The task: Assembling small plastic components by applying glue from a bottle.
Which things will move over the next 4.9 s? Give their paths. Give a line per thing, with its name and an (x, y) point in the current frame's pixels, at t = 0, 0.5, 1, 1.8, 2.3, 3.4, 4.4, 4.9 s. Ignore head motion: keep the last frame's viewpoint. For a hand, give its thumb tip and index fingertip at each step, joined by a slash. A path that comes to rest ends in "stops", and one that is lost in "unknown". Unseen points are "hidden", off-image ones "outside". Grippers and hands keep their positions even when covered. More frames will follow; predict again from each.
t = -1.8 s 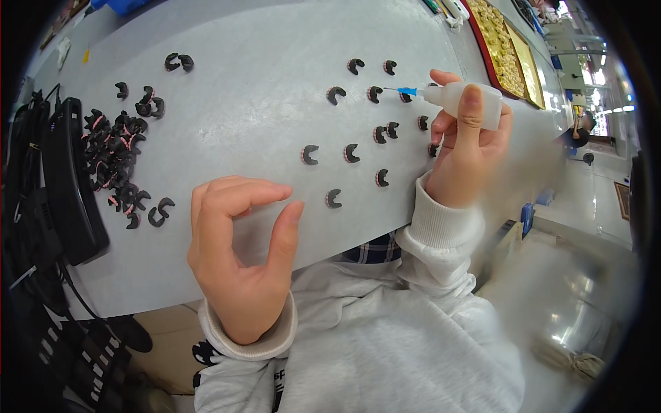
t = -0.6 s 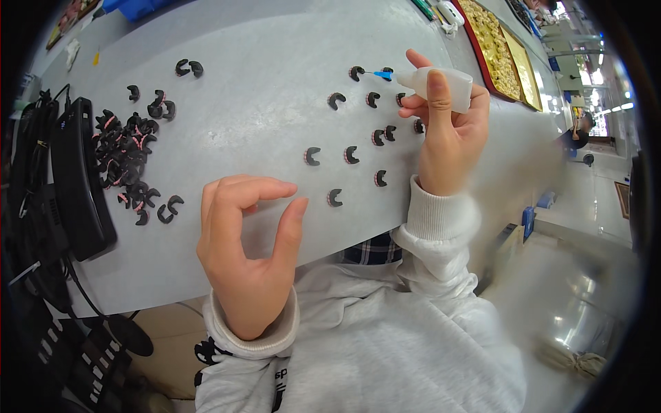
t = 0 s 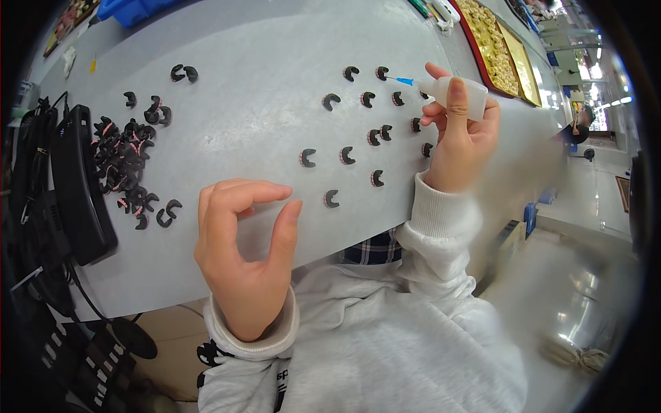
glue bottle with blue needle tip: (454, 96) (453, 90) (471, 100) (474, 119) (478, 118) (492, 152) (494, 152) (486, 127)
right hand: (464, 77)/(463, 90) (459, 73)/(464, 88) (475, 81)/(471, 92) (480, 102)/(474, 111) (484, 101)/(475, 110) (505, 139)/(490, 142) (504, 138)/(492, 141) (494, 111)/(484, 119)

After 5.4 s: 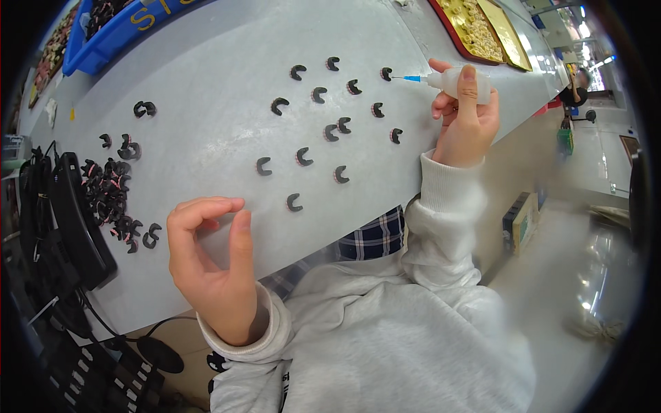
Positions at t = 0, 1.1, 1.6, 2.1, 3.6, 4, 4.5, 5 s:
glue bottle with blue needle tip: (461, 85) (472, 67) outside outside stops
right hand: (473, 66)/(462, 75) (484, 56)/(478, 64) (366, 0)/outside outside outside (492, 62)/(493, 56) (446, 15)/(461, 7) outside

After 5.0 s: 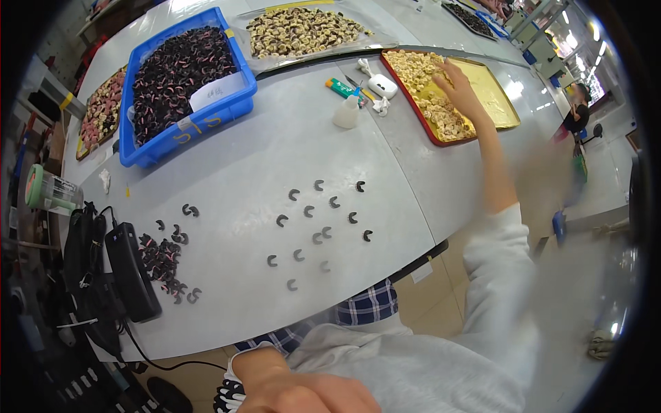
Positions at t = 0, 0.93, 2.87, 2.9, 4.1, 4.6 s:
left hand: outside outside outside outside (294, 297)/(275, 280) (295, 293)/(282, 278)
right hand: (434, 80)/(436, 64) (434, 119)/(438, 91) (434, 91)/(440, 90) (431, 91)/(438, 89) (403, 148)/(403, 137) (417, 177)/(420, 167)

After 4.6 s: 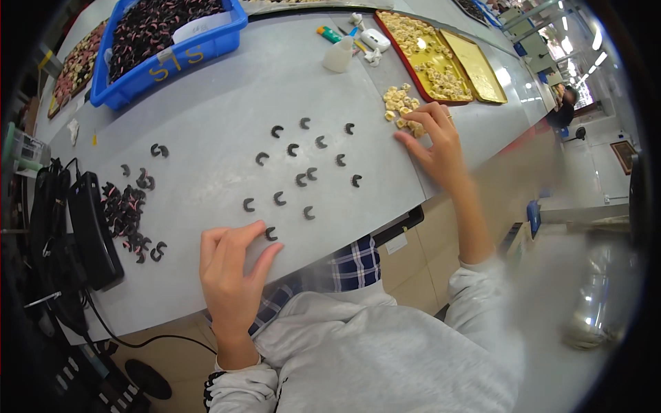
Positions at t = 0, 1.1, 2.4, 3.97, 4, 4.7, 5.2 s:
black C-shaped plastic piece: (271, 234) (271, 234) (261, 272) (315, 283) (327, 271) hidden hidden
black C-shaped plastic piece: (248, 204) (248, 204) (248, 204) (248, 204) (248, 204) (249, 206) (293, 239)
small cream plastic part: hidden hidden (280, 260) (316, 287) (330, 271) (395, 156) (395, 156)
small cream plastic part: hidden hidden (396, 141) (396, 141) (396, 141) (421, 134) (374, 202)
left hand: (274, 248)/(260, 227) (275, 244)/(259, 215) (286, 275)/(219, 265) (323, 297)/(291, 284) (321, 288)/(290, 274) (250, 216)/(236, 190) (289, 238)/(258, 215)
right hand: (408, 130)/(412, 119) (395, 127)/(398, 120) (285, 262)/(283, 244) (322, 289)/(332, 246) (335, 268)/(347, 230) (421, 139)/(423, 129) (383, 195)/(384, 184)

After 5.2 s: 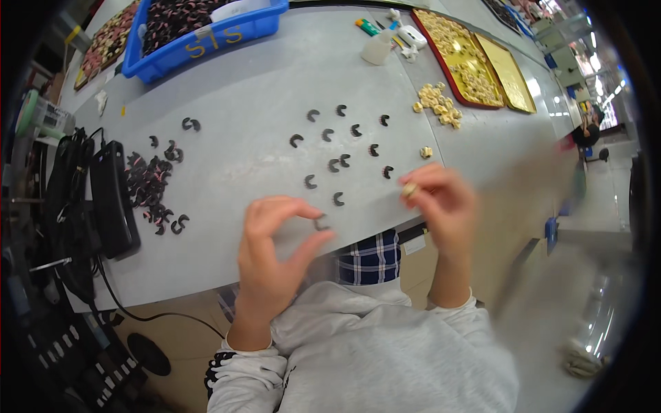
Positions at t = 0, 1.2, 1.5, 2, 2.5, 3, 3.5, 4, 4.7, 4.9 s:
black C-shaped plastic piece: (321, 222) (331, 256) (337, 260) hidden hidden hidden hidden hidden hidden hidden
black C-shaped plastic piece: (338, 198) (338, 198) (338, 198) (338, 198) (338, 197) (337, 206) (350, 223) (343, 236) (356, 245) (355, 249)
small cream plastic part: (409, 190) (327, 255) (335, 259) (452, 162) (442, 133) stops
small cream plastic part: hidden hidden hidden hidden hidden (442, 115) (384, 207) (353, 236) (364, 247) (362, 250)
left hand: (316, 222)/(289, 194) (349, 267)/(306, 255) (350, 269)/(321, 266) (336, 215)/(337, 194) (335, 208)/(337, 193) (333, 217)/(334, 203) (347, 230)/(332, 222) (341, 241)/(318, 238) (358, 248)/(315, 258) (357, 252)/(316, 266)
right hand: (414, 188)/(416, 177) (352, 257)/(355, 207) (352, 263)/(365, 212) (448, 166)/(464, 157) (455, 121)/(457, 113) (444, 122)/(445, 113) (388, 210)/(384, 194) (357, 235)/(354, 222) (369, 246)/(376, 208) (369, 251)/(378, 210)

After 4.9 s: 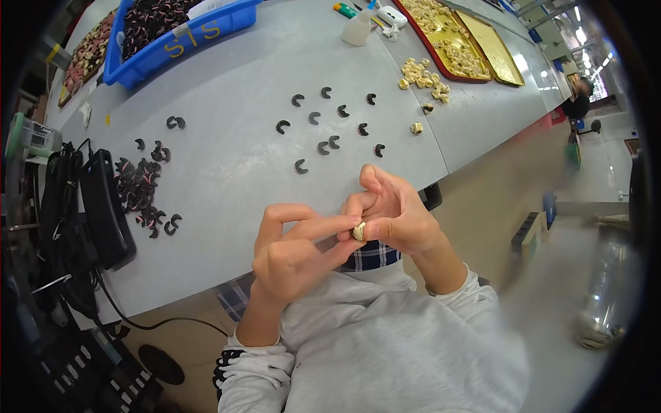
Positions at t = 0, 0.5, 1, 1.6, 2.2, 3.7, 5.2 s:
black C-shaped plastic piece: (301, 166) (301, 166) (299, 165) (311, 170) (333, 194) hidden hidden
black C-shaped plastic piece: (379, 151) (379, 151) (379, 151) (379, 151) (379, 151) (379, 151) (410, 172)
small cream plastic part: (359, 231) (410, 175) (434, 125) stops
small cream plastic part: hidden hidden (444, 97) (418, 130) (345, 188) (413, 187) (433, 139)
left hand: (355, 235)/(313, 253) (334, 214)/(324, 206) (295, 178)/(289, 159) (305, 180)/(283, 153) (333, 202)/(296, 188) (378, 213)/(367, 210) (404, 184)/(394, 172)
right hand: (366, 232)/(373, 190) (412, 184)/(429, 161) (448, 103)/(452, 96) (420, 141)/(425, 124) (350, 195)/(350, 183) (408, 199)/(424, 170) (430, 171)/(422, 153)

